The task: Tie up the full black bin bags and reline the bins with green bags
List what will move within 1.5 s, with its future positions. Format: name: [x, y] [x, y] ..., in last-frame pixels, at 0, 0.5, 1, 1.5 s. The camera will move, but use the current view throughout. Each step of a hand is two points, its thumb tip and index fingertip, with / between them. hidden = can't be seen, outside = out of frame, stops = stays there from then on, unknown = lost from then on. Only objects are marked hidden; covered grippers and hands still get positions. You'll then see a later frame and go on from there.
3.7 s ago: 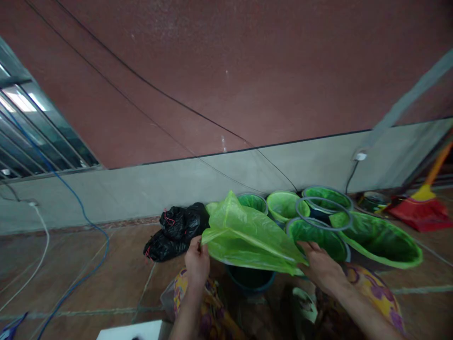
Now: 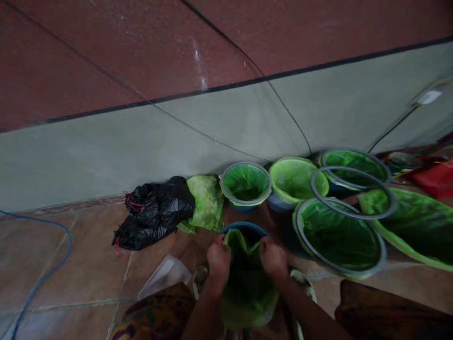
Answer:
green plastic bin bag: [248, 281] [249, 282] [250, 278] [250, 271]
left hand: [224, 247]/[225, 237] [206, 246]/[207, 236] [222, 233]/[221, 231] [222, 229]/[225, 231]
right hand: [266, 243]/[263, 245] [285, 245]/[282, 235] [252, 234]/[251, 235] [251, 221]/[248, 217]

